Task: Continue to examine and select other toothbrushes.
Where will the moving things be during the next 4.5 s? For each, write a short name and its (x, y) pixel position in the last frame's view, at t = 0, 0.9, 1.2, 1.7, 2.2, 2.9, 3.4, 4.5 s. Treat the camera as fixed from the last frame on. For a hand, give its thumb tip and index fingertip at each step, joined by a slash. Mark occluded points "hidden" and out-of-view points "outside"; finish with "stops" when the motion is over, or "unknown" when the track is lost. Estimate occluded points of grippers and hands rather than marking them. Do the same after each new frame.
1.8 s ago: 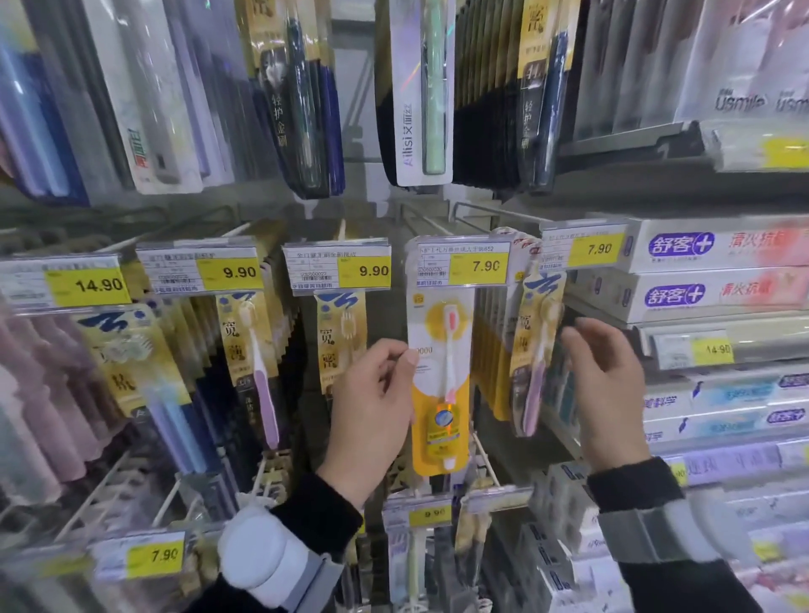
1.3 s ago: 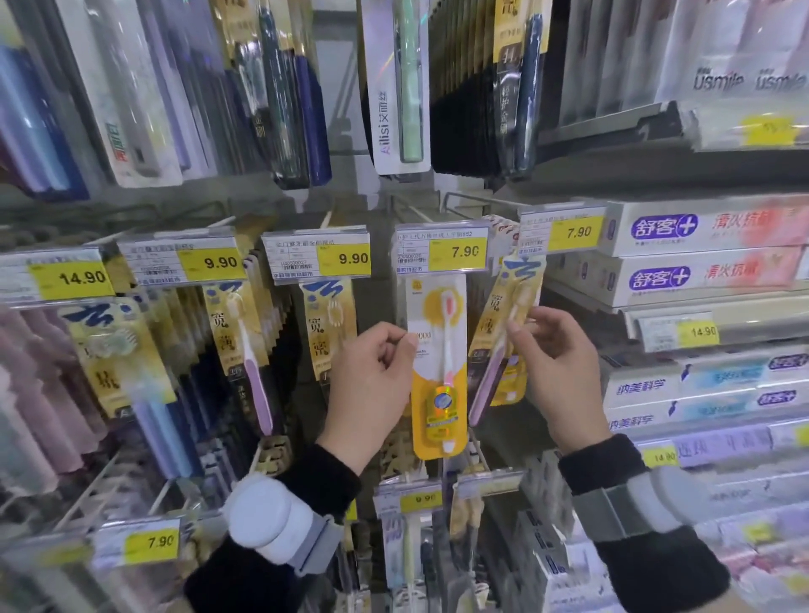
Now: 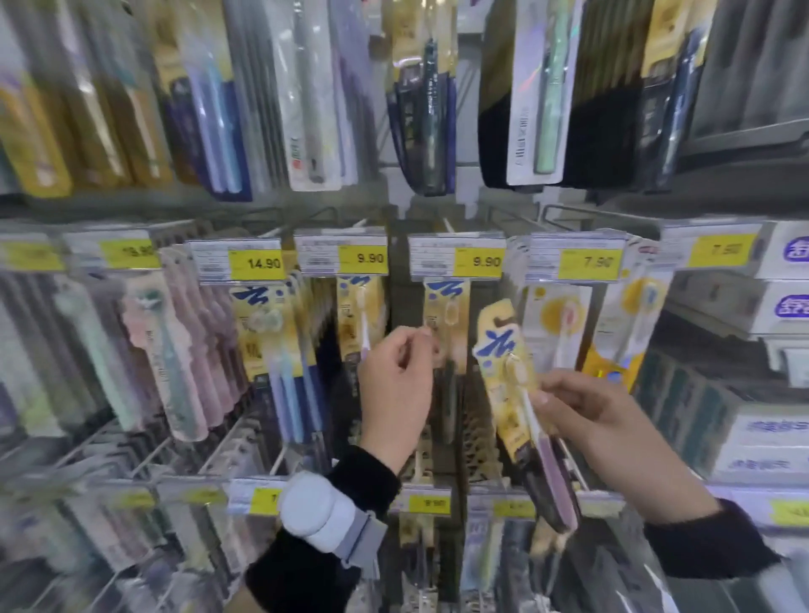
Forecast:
pink toothbrush in gold and black pack: (523, 415) (378, 357) (380, 357) (391, 354) stops
black toothbrush in gold and black pack: hidden hidden hidden hidden hidden (285, 534) (296, 547) (236, 590)
purple toothbrush in white pack: hidden hidden hidden hidden (358, 522) (358, 522) (353, 528) (284, 571)
9.90 price tag holder: (343, 254) (340, 227) (333, 239) (346, 252) (346, 252) hidden hidden hidden
left hand: (421, 332)/(440, 351) (313, 279)/(314, 231) (293, 243)/(332, 273) (324, 281)/(353, 307) (286, 532)/(269, 564) (293, 540)/(271, 504) (284, 524)/(290, 525) (230, 569)/(236, 571)
right hand: (532, 395)/(523, 404) (375, 330)/(365, 337) (377, 328)/(370, 332) (404, 345)/(389, 338) (348, 534)/(337, 541) (360, 557)/(377, 526) (355, 527)/(367, 505) (304, 544)/(289, 550)

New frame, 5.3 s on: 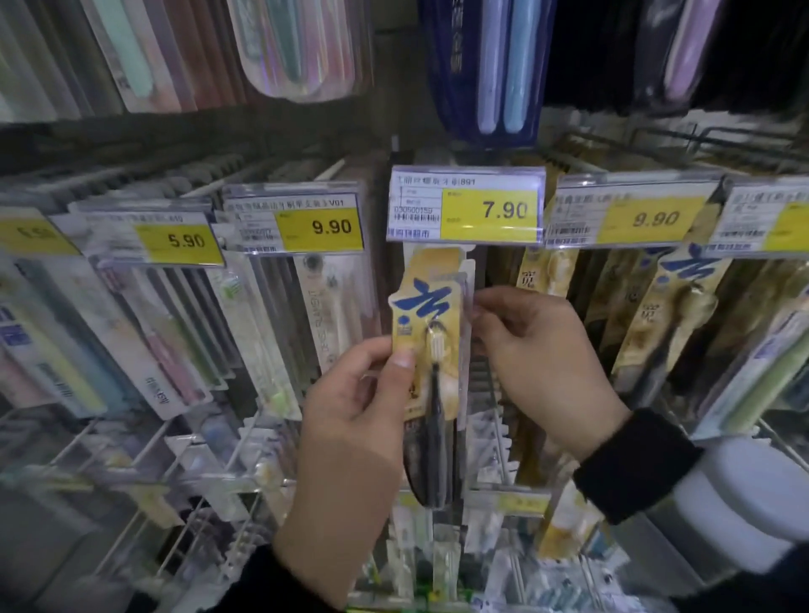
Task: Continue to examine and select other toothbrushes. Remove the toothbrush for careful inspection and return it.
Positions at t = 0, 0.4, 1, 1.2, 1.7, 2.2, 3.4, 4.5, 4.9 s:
black toothbrush in gold and black pack: (427, 373) (543, 384) (647, 389) (630, 393) (593, 333) (604, 322) (643, 284) stops
purple toothbrush in white pack: (465, 341) (442, 335) stops
second black toothbrush in gold and black pack: (666, 331) (666, 331) (666, 331) (666, 331) (666, 331) (666, 331) (666, 331) (714, 362) (750, 355)
light green toothbrush in white-blue 99 pack: (758, 379) (758, 379) (758, 379) (758, 379) (758, 379) (758, 379) (758, 379) (756, 374) outside
9.90 price tag holder: (629, 212) (629, 212) (629, 212) (636, 208) (643, 180) (666, 171) (601, 213) stops
9.90 price tag holder: (762, 221) (762, 221) (762, 221) (762, 221) (762, 221) (762, 221) (762, 221) (762, 221) (803, 204)
left hand: (407, 348)/(434, 349) (513, 341)/(539, 335) (625, 296)/(679, 238) (631, 277)/(698, 196) (630, 236)/(656, 120) (616, 185)/(670, 141) (677, 335)/(704, 304) (689, 295)/(739, 292) (697, 299)/(806, 238)
right hand: (472, 307)/(459, 302) (567, 356)/(543, 337) (627, 343)/(605, 334) (627, 352)/(611, 337) (599, 299)/(581, 277) (597, 293)/(602, 280) (782, 388)/outside outside/(792, 346) outside

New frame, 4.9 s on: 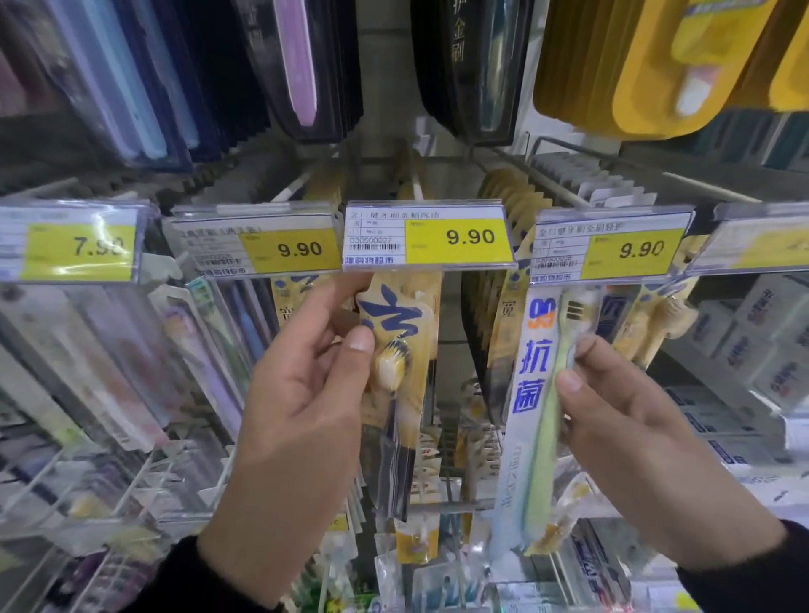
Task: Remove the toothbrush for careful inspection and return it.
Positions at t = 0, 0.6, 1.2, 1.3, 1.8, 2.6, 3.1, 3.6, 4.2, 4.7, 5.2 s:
second black toothbrush in gold and black pack: (397, 386) (424, 416) (416, 415) (421, 404) (420, 392) (408, 357) stops
light green toothbrush in white-blue 99 pack: (541, 411) (480, 395) (543, 390) (550, 387) (568, 404) (592, 423) (574, 398) (661, 351) (621, 414) (633, 423) (688, 390)
dark blue toothbrush in gold and black pack: (655, 322) (655, 322) (655, 322) (655, 322) (655, 322) (655, 322) (647, 347) (665, 401) (645, 405) (581, 372) (578, 335)
9.90 price tag holder: (609, 246) (609, 246) (609, 246) (609, 246) (609, 246) (609, 246) (609, 246) (620, 232) (621, 223) (632, 225) (630, 245)
left hand: (363, 328)/(391, 274) (395, 359)/(392, 234) (395, 326)/(404, 340) (394, 321)/(403, 326) (399, 305)/(423, 305) (453, 335)/(444, 338) (553, 384)/(572, 398) (601, 363)/(603, 395) (561, 389)/(526, 416) (561, 396)/(533, 425) (633, 417)/(656, 413)
right hand: (557, 370)/(528, 366) (473, 381)/(455, 373) (546, 375)/(525, 369) (555, 377)/(534, 371) (571, 388)/(556, 383) (594, 410)/(574, 401) (630, 349)/(680, 319) (661, 347)/(669, 343) (620, 373)/(616, 356) (560, 357)/(571, 343) (635, 436)/(611, 394)

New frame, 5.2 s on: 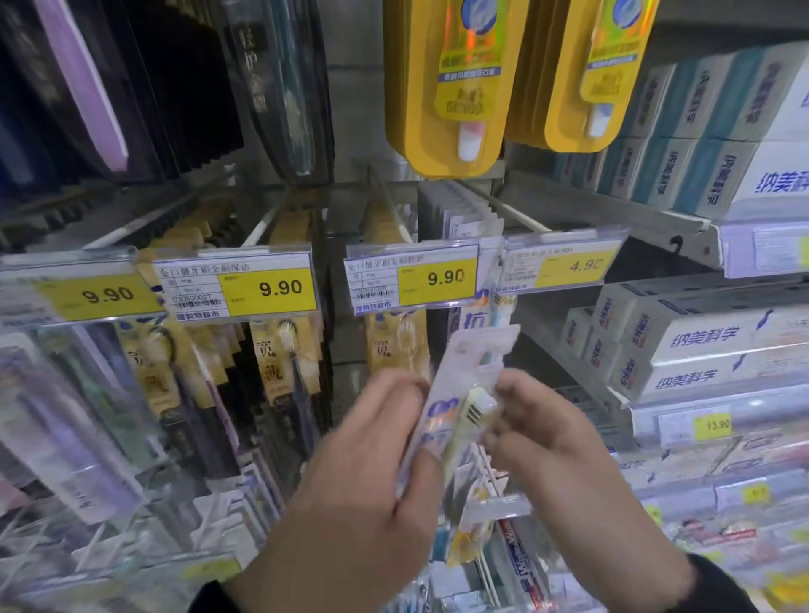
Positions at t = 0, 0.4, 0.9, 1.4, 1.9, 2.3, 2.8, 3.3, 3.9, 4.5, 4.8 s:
light green toothbrush in white-blue 99 pack: (458, 404) (505, 431) (543, 439) (511, 376) (511, 376) (506, 378) (484, 363) stops
green toothbrush in clear white pack: hidden hidden hidden hidden hidden hidden hidden (154, 591) (154, 591) (151, 604) outside
light blue toothbrush in clear white pack: hidden hidden hidden hidden hidden hidden hidden (246, 566) (246, 566) (233, 574) (225, 602)
4.90 price tag holder: (560, 263) (560, 263) (580, 262) (605, 218) (606, 235) (584, 252) (566, 266) hidden hidden hidden hidden
left hand: (445, 430)/(466, 424) (492, 362)/(496, 369) (545, 276)/(584, 329) (550, 199)/(589, 233) (548, 233)/(579, 261) (546, 270)/(569, 291) (465, 408)/(499, 418) outside (101, 603)/(84, 584) (99, 580)/(110, 577) (80, 604)/(96, 593)
right hand: (479, 443)/(451, 407) (517, 372)/(495, 367) (540, 358)/(520, 359) (541, 344)/(522, 321) (534, 337)/(516, 319) (519, 317)/(500, 307) (554, 397)/(547, 395) outside (233, 584)/(245, 558) (250, 559)/(231, 549) (242, 566)/(219, 572)

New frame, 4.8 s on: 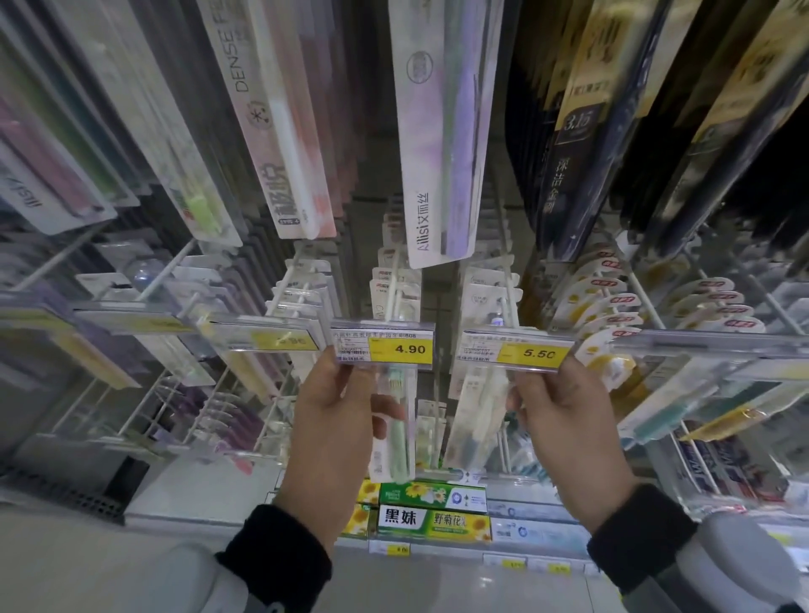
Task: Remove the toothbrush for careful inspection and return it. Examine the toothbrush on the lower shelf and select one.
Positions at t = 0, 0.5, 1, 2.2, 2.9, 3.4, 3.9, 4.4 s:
green toothbrush in clear white pack: (394, 411) (366, 428) (351, 429) (484, 421) (493, 410) (479, 409) (486, 374) (486, 374)
light blue toothbrush in clear white pack: (480, 404) (426, 457) (396, 411) (390, 358) stops
4.90 price tag holder: (383, 346) (378, 322) (381, 312) (384, 315) (384, 315) (384, 315) (384, 315) hidden
5.50 price tag holder: (514, 351) (514, 351) (514, 351) (529, 322) (530, 334) (523, 351) (511, 350) (511, 350)
left hand: (369, 360)/(388, 353) (343, 318)/(354, 377) (335, 301)/(351, 358) (474, 364)/(493, 386) (479, 343)/(500, 362) (463, 358)/(496, 351) (452, 371)/(456, 368) (586, 389)/(567, 376)
right hand: (519, 371)/(504, 368) (440, 405)/(430, 414) (413, 354)/(401, 354) (580, 320)/(543, 353) (579, 332)/(548, 355) (574, 354)/(551, 378) (559, 384)/(540, 389) (711, 434)/(711, 415)

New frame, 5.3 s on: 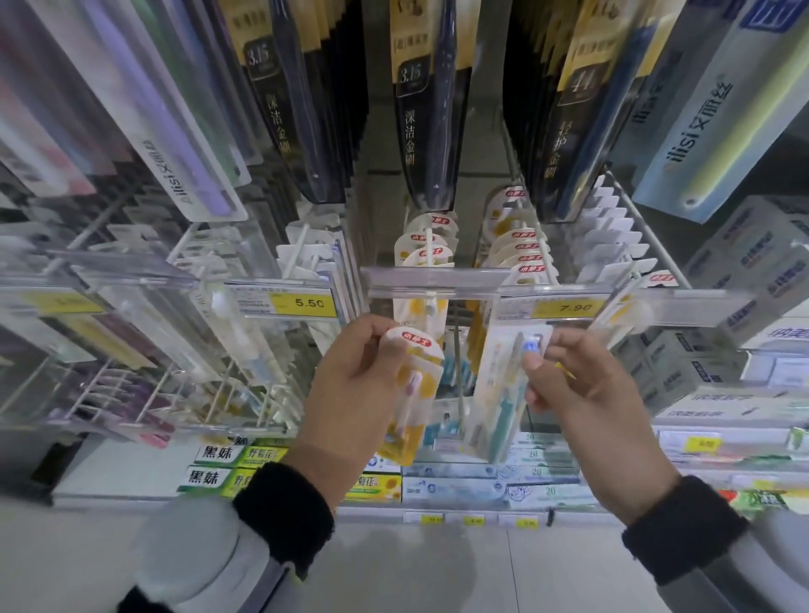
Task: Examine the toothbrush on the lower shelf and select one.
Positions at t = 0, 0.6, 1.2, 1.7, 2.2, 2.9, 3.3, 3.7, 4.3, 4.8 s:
toothbrush in yellow and white pack: (407, 394) (377, 412) (363, 418) (359, 421) (391, 432) (536, 431) (550, 402) (559, 384) (551, 363) (569, 371)
teal toothbrush in white pack: (503, 389) (426, 387) (411, 374) (412, 370) (417, 337) (440, 317) stops
left hand: (398, 334)/(411, 346) (380, 354)/(403, 295) (365, 341)/(390, 278) (363, 342)/(389, 278) (392, 379)/(400, 318) (505, 327)/(511, 335) (506, 329)/(515, 332) (527, 325)/(533, 342) (519, 325)/(538, 326) (528, 324)/(536, 332)
right hand: (525, 355)/(531, 351) (437, 349)/(432, 336) (430, 336)/(427, 329) (427, 341)/(416, 335) (434, 334)/(431, 332) (545, 364)/(541, 366) (560, 358)/(546, 351) (566, 355)/(558, 347) (563, 332)/(561, 328) (627, 319)/(627, 312)

